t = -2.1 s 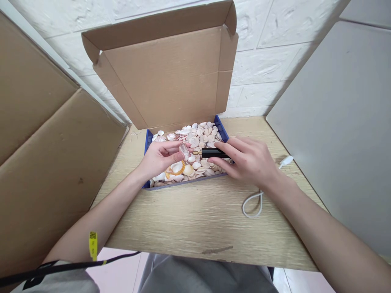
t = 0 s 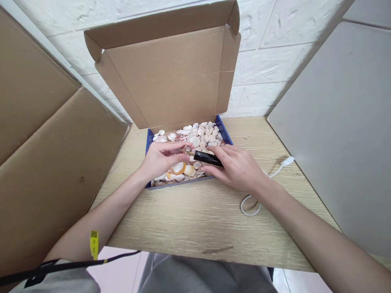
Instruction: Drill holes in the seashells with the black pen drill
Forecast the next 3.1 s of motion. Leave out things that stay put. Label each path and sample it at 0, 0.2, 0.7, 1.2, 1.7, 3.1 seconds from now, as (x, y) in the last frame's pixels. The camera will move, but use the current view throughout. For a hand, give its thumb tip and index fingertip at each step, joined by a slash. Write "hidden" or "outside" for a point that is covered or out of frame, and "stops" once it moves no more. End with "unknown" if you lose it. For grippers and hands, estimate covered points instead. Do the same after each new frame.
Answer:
black pen drill with white cord: (206, 158) (205, 157) (209, 150) (211, 149) (211, 150) (215, 148)
small pinkish seashell: (188, 150) (187, 149) (182, 143) (181, 143) (183, 144) (186, 150)
left hand: (192, 158)/(192, 146) (191, 157)/(192, 145) (186, 146)/(189, 137) (187, 144)/(191, 140) (188, 146)/(192, 141) (190, 154)/(194, 146)
right hand: (202, 169)/(208, 152) (204, 164)/(205, 151) (211, 156)/(211, 144) (212, 156)/(214, 143) (213, 156)/(214, 143) (217, 154)/(218, 143)

